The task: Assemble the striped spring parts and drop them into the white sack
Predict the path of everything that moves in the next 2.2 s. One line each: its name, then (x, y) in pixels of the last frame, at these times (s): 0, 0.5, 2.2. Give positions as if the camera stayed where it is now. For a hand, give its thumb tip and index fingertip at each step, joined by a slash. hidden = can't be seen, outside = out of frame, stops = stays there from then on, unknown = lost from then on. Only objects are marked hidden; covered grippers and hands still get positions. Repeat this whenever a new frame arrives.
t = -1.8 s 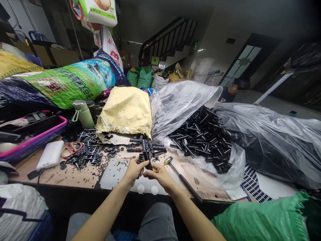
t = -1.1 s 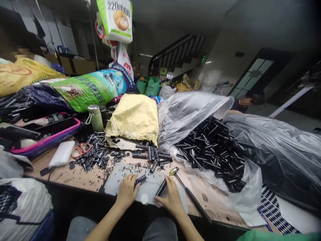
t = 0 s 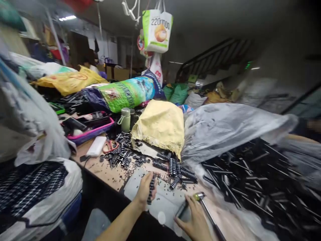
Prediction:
striped spring part: (151, 189) (153, 199) hidden
black plastic bar: (182, 209) (158, 197) hidden
left hand: (154, 169)/(158, 171) (158, 177)/(161, 184) (159, 165)/(161, 161)
right hand: (178, 213)/(185, 193) (153, 223)/(162, 178) unknown

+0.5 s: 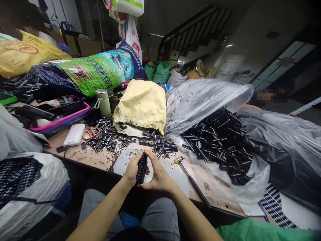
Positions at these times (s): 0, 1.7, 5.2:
white and blue sack of striped parts: (31, 191) (31, 191) outside
left hand: (143, 152)/(146, 158) (144, 143)/(146, 139) outside

